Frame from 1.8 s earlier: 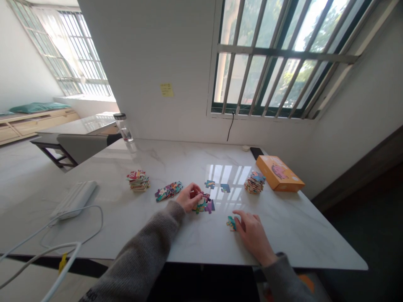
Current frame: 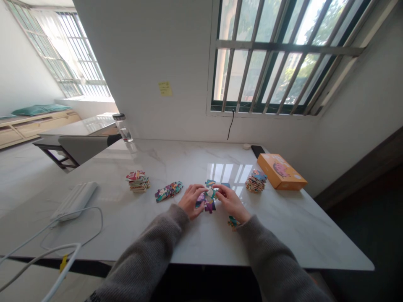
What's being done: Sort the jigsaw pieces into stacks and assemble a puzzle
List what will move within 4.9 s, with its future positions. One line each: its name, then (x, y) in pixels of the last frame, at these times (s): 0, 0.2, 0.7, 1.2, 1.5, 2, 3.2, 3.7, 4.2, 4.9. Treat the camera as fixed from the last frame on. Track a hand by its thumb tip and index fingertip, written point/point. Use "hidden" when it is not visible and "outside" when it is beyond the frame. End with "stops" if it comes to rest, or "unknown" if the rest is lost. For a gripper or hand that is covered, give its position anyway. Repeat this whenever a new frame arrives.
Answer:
white and teal jigsaw piece: (211, 194) (210, 200) (216, 215) (224, 224) stops
left hand: (202, 202)/(209, 191) (205, 208)/(214, 197) (219, 224)/(217, 212) (225, 231)/(226, 221) (225, 231)/(227, 222) (227, 229)/(228, 225) (199, 201)/(198, 196) (199, 203)/(196, 198) (200, 206)/(198, 201) (205, 204)/(204, 197)
right hand: (215, 192)/(211, 188) (213, 196)/(210, 187) (222, 201)/(217, 195) (236, 221)/(232, 220) (235, 224)/(232, 223) (235, 227)/(230, 224) (235, 232)/(229, 226) (228, 206)/(222, 200) (206, 206)/(205, 197) (209, 199)/(205, 190)

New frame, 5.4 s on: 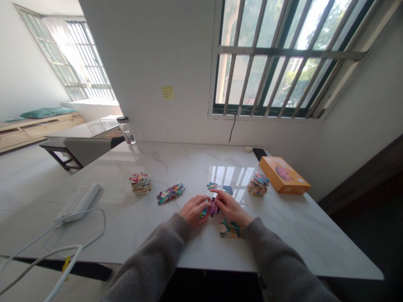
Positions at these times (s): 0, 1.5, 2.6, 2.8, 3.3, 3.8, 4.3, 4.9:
pink jigsaw piece: (212, 206) (229, 196) (231, 198) (230, 198) (230, 198) (229, 198) hidden hidden
left hand: (207, 212)/(213, 208) (228, 202)/(230, 198) (202, 207)/(203, 198) (202, 208)/(203, 197) (202, 205)/(203, 196) (202, 206)/(204, 194) (201, 202)/(200, 195) (214, 203)/(216, 196)
right hand: (214, 199)/(209, 191) (231, 199)/(227, 193) (237, 197)/(232, 192) (233, 201)/(230, 194) (232, 197)/(228, 191) (231, 196)/(226, 192) (215, 215)/(213, 204) (219, 200)/(221, 199)

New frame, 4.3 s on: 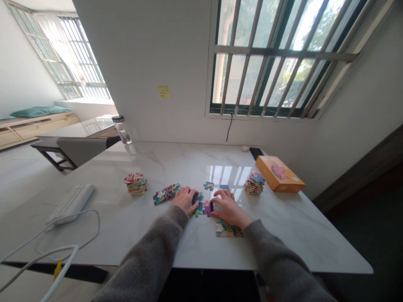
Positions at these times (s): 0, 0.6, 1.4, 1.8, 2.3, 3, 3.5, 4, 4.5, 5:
purple jigsaw piece: (209, 208) (212, 201) (216, 203) (217, 204) (219, 208) (221, 203) (230, 208) stops
left hand: (198, 201)/(197, 195) (211, 202)/(213, 195) (207, 200)/(212, 200) (213, 207)/(218, 197) (215, 212)/(220, 202) (216, 212)/(217, 199) (214, 211)/(220, 207) (224, 206)/(230, 202) (227, 212)/(230, 202) (223, 209)/(226, 201)
right hand: (211, 215)/(210, 204) (216, 199)/(218, 199) (215, 203)/(215, 198) (217, 201)/(214, 192) (218, 201)/(215, 189) (225, 208)/(223, 198) (234, 212)/(231, 205) (234, 211)/(231, 206) (234, 210)/(230, 206) (236, 207)/(232, 202)

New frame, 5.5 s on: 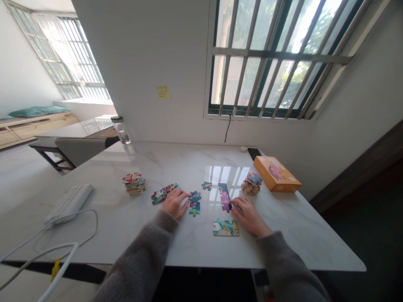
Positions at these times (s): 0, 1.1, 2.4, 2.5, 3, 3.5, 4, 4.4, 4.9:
purple and teal jigsaw piece: hidden (175, 205) (208, 216) (209, 218) (206, 228) (206, 230) stops
left hand: (188, 200)/(191, 198) (179, 209)/(180, 197) (207, 220)/(211, 206) (208, 223)/(211, 209) (208, 236)/(210, 226) (207, 236)/(209, 228) (190, 208)/(194, 205) (157, 202)/(158, 192) (157, 203)/(157, 195)
right hand: (233, 208)/(229, 204) (236, 203)/(231, 200) (214, 210)/(209, 201) (215, 210)/(210, 201) (224, 214)/(218, 214) (224, 230)/(214, 231) (223, 229)/(214, 231) (222, 227)/(214, 227) (221, 227)/(214, 226)

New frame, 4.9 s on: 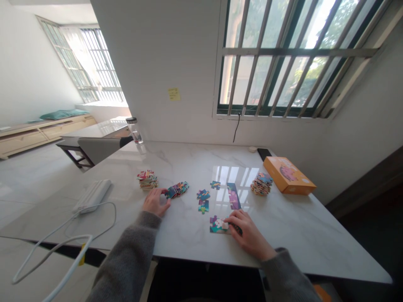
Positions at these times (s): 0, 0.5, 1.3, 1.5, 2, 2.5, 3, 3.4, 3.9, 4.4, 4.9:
dark blue jigsaw piece: (169, 193) (215, 215) (223, 217) (224, 219) (223, 219) (221, 220) (218, 214) (217, 215) (218, 212) (216, 200) (216, 201)
left hand: (168, 199)/(168, 192) (208, 223)/(211, 213) (214, 223)/(218, 220) (213, 219)/(217, 218) (215, 223)/(221, 216) (216, 229)/(222, 214) (209, 223)/(216, 216) (209, 223)/(215, 219) (211, 218)/(215, 215) (212, 204)/(216, 200) (204, 199)/(204, 191)
right hand: (230, 225)/(223, 224) (229, 224)/(224, 224) (225, 217)/(221, 206) (224, 220)/(221, 206) (226, 218)/(227, 213) (223, 220)/(222, 210) (240, 208)/(236, 204) (248, 206)/(245, 202) (243, 209)/(237, 207) (240, 209)/(235, 207) (225, 204)/(221, 200)

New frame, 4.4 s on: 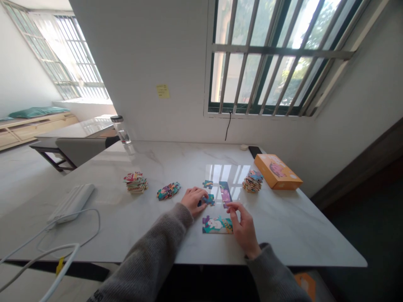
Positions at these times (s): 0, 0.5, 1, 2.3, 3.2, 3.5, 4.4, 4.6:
dark blue jigsaw piece: (208, 200) (208, 200) (209, 198) (191, 183) stops
blue patterned jigsaw piece: (195, 195) (196, 195) (196, 197) (204, 199) (204, 198) (205, 199) stops
left hand: (205, 204)/(208, 199) (196, 199)/(196, 191) (197, 201)/(198, 193) (203, 204)/(203, 199) (198, 204)/(201, 198) (200, 205)/(202, 196) (198, 198)/(201, 192) (198, 199)/(201, 190)
right hand: (231, 208)/(227, 206) (218, 204)/(213, 200) (211, 199)/(212, 195) (209, 189)/(211, 184) (208, 203)/(208, 195) (209, 205)/(209, 196) (210, 186)/(210, 183) (209, 185)/(209, 183)

